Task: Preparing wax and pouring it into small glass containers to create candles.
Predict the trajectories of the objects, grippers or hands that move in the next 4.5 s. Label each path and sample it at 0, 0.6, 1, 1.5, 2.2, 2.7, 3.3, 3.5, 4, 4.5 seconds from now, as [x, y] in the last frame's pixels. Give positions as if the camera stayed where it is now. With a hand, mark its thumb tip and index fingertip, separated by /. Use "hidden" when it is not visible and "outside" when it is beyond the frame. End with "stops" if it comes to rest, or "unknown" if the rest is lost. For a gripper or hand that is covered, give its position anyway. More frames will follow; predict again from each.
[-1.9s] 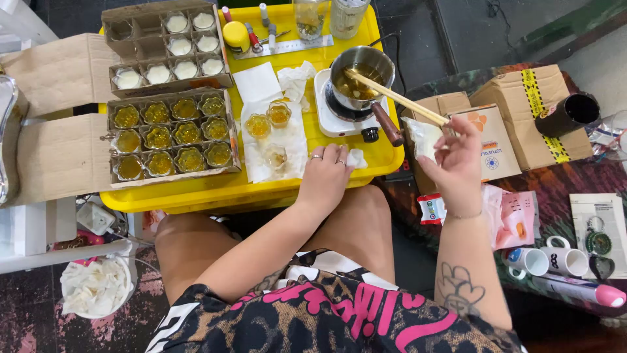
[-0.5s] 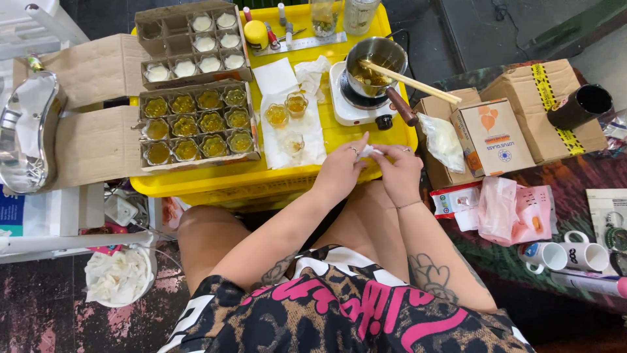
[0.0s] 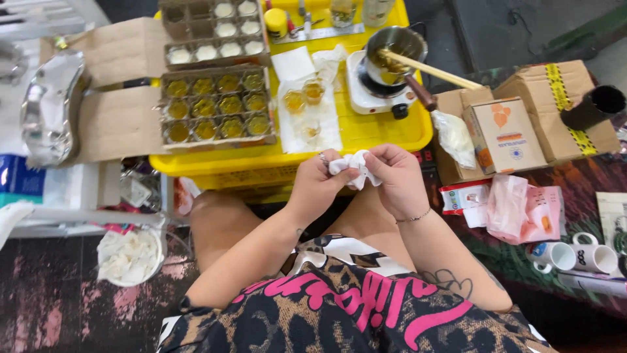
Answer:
crumpled white tissue: [355, 168] [206, 211] hidden hidden hidden hidden hidden hidden hidden hidden
left hand: [354, 171]/[342, 175] [216, 213]/[205, 209] [157, 219]/[152, 207] [154, 219]/[139, 220] [251, 220]/[249, 211] [341, 203]/[343, 196] [370, 194]/[375, 189] [377, 192]/[381, 188] [387, 186]/[392, 183] [388, 179]/[395, 174]
right hand: [368, 157]/[370, 158] [224, 205]/[220, 212] [207, 219]/[198, 216] [219, 199]/[211, 199] [309, 195]/[303, 199] [427, 163]/[425, 159] [449, 181]/[453, 183] [458, 187]/[463, 190] [461, 196]/[464, 198] [496, 176]/[499, 176]

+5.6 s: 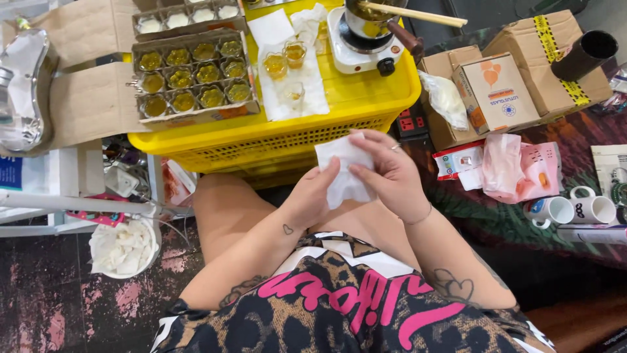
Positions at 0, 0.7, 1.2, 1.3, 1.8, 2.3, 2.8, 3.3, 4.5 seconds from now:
flat white wet wipe: [344, 169] [315, 141] [337, 144] [337, 148] [342, 172] [378, 116] [304, 174] [366, 145] [342, 164]
left hand: [333, 160]/[356, 159] [287, 141]/[328, 122] [344, 171]/[339, 133] [368, 209]/[356, 145] [263, 120]/[315, 88] [256, 129]/[308, 95] [253, 161]/[244, 101] [223, 134]/[280, 97] [258, 149]/[307, 127]
right hand: [359, 167]/[358, 137] [309, 202]/[302, 157] [368, 143]/[334, 127] [353, 145]/[333, 133] [347, 140]/[317, 132] [410, 113]/[394, 80] [313, 202]/[284, 168] [404, 123]/[362, 115] [346, 155]/[342, 146]

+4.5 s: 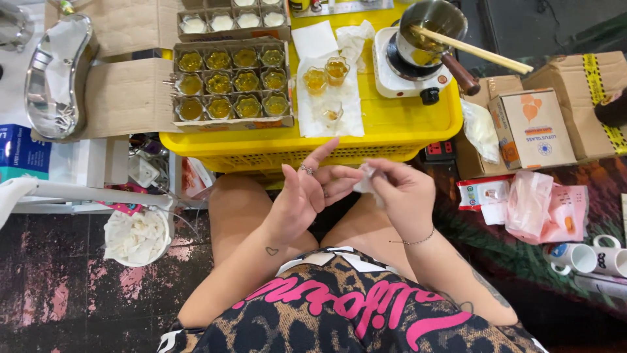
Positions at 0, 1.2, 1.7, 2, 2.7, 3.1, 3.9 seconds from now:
flat white wet wipe: [367, 181] [356, 165] [346, 166] [361, 176] [352, 191] [374, 189] [394, 157]
left hand: [283, 166]/[336, 141] [333, 159]/[349, 152] [328, 159]/[333, 138] [358, 210]/[350, 151] [237, 155]/[272, 106] [377, 190]/[324, 137] [379, 223]/[388, 181]
right hand: [374, 173]/[370, 162] [384, 148]/[351, 136] [373, 152]/[350, 152] [363, 160]/[345, 154] [350, 193]/[338, 175] [398, 166]/[366, 172] [422, 138]/[388, 133]

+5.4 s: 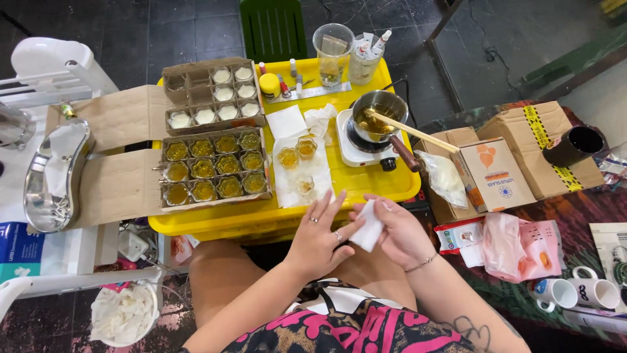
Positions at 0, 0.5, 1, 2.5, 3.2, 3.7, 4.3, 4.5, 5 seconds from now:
flat white wet wipe: [366, 227] [368, 200] [358, 188] [349, 184] stops
pair of wooden chopsticks: [412, 131] [412, 131] [412, 131] [422, 107] [423, 119] [423, 114] [429, 125] [422, 110] [422, 113]
steel saucepan with brown handle: [379, 117] [379, 117] [379, 117] [387, 110] [392, 111] [391, 110] [388, 109] [384, 109] [380, 112]
left hand: [357, 250]/[364, 220] [353, 251]/[351, 243] [348, 256]/[346, 252] [412, 163]/[419, 166] [406, 178]/[408, 180] [404, 178]/[406, 180] [405, 177]/[406, 179] [405, 175]/[406, 179] [407, 169]/[405, 174]
right hand: [380, 199]/[365, 198] [373, 193]/[368, 181] [364, 191]/[376, 191] [422, 111]/[425, 110] [418, 131]/[423, 130] [420, 128]/[424, 128] [428, 131]/[427, 133] [417, 120]/[422, 123] [422, 112]/[425, 124]

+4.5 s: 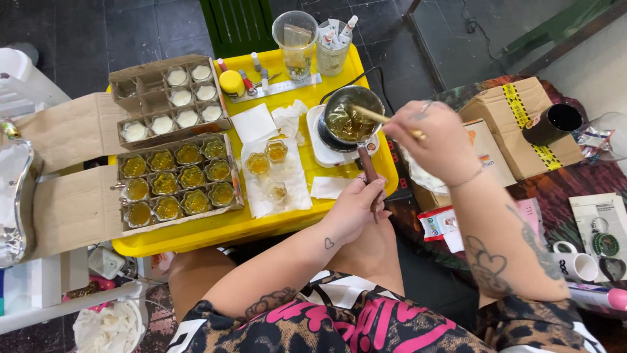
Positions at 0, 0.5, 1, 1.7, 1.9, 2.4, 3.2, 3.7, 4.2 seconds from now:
pair of wooden chopsticks: [388, 122] [392, 123] [386, 127] [391, 120] [367, 127] [376, 121] [376, 127] [389, 124] [389, 129]
left hand: [381, 181]/[383, 184] [382, 175]/[381, 180] [381, 171]/[377, 179] [383, 172]/[378, 179] [384, 173]/[378, 179] [383, 172]/[378, 176] [386, 171]/[378, 176] [380, 164]/[378, 173] [372, 165]/[384, 165]
right hand: [387, 128]/[393, 131] [391, 119]/[396, 131] [385, 112]/[389, 127] [388, 105]/[395, 123] [368, 128]/[369, 129] [377, 117]/[380, 124] [377, 128]/[381, 134] [387, 117]/[393, 130] [388, 114]/[390, 130]

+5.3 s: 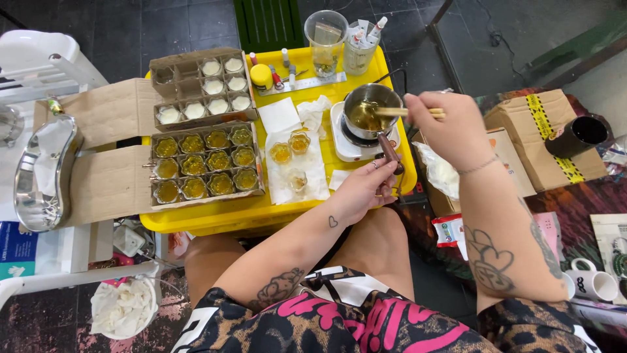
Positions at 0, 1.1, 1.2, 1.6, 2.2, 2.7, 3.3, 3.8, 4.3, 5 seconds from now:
pair of wooden chopsticks: [408, 113] [413, 117] [412, 119] [410, 122] [406, 128] [404, 128] [406, 125] [408, 123] stops
left hand: [391, 165]/[397, 166] [377, 179]/[386, 168] [375, 184]/[386, 176] [364, 193]/[376, 183] [355, 202]/[366, 193] [349, 204]/[361, 194] [344, 203]/[355, 194] [341, 203]/[354, 194] [332, 207]/[342, 199] [261, 194]/[261, 189]
right hand: [408, 99]/[414, 118] [430, 100]/[427, 109] [429, 100]/[427, 109] [418, 104]/[421, 106] [410, 115]/[419, 110] [410, 115]/[419, 110] [411, 111]/[417, 111] [426, 123]/[437, 114] [466, 194]/[455, 192] [335, 189]/[339, 189]

